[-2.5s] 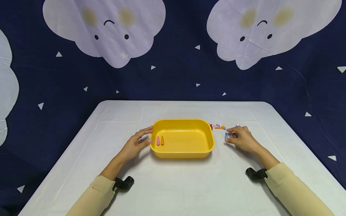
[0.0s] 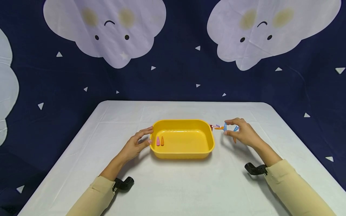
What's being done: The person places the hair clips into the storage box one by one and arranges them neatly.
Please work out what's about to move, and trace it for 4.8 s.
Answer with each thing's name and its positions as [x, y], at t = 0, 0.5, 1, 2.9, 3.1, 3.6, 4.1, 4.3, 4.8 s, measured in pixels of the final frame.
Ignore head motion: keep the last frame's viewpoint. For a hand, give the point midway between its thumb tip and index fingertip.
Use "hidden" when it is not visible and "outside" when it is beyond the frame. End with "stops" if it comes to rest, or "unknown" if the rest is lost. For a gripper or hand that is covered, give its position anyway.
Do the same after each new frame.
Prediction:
blue hair clip: [225, 127] [219, 123] [207, 121] [168, 127] [166, 130] [165, 135] [165, 137] stops
right hand: [225, 127] [218, 123] [207, 121] [167, 127] [165, 130] [165, 135] [165, 138] stops

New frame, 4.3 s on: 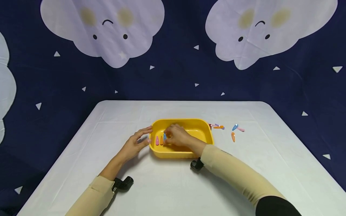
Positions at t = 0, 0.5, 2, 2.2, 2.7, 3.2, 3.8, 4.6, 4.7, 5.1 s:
right hand: [164, 138] [164, 140] [163, 141] [164, 139] [168, 131] [179, 122] [199, 115] [225, 123] [226, 123] [233, 130]

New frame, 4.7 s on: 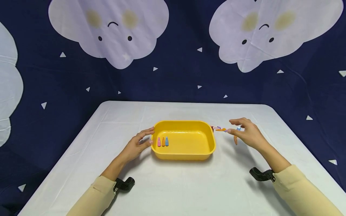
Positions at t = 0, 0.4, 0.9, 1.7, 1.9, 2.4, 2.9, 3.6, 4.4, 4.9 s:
right hand: [229, 126] [236, 132] [232, 142] [237, 141] [236, 139] [236, 138] [235, 139] [235, 139] [235, 139] [233, 135]

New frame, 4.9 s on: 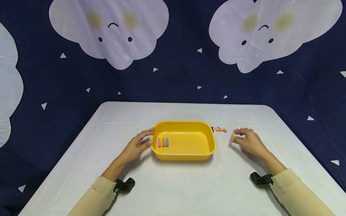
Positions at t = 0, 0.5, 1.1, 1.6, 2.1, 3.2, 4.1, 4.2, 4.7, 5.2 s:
orange hair clip: [232, 136] [228, 131] [217, 125] [203, 124] [189, 125] [172, 133] [171, 138] [171, 138] [171, 141] [171, 141]
right hand: [233, 136] [228, 131] [217, 126] [202, 125] [188, 126] [171, 132] [170, 139] [170, 139] [170, 142] [170, 143]

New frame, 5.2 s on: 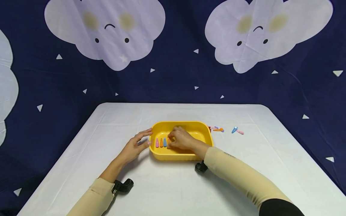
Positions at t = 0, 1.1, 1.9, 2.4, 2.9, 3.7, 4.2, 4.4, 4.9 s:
right hand: [168, 143] [168, 144] [171, 135] [180, 126] [198, 116] [224, 116] [227, 119] [228, 121] [231, 125]

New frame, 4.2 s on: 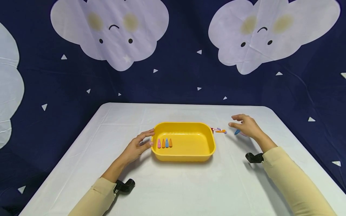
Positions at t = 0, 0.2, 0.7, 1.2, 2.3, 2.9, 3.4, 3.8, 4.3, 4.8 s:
right hand: [231, 120] [232, 122] [234, 127] [235, 130] [231, 135] [232, 133] stops

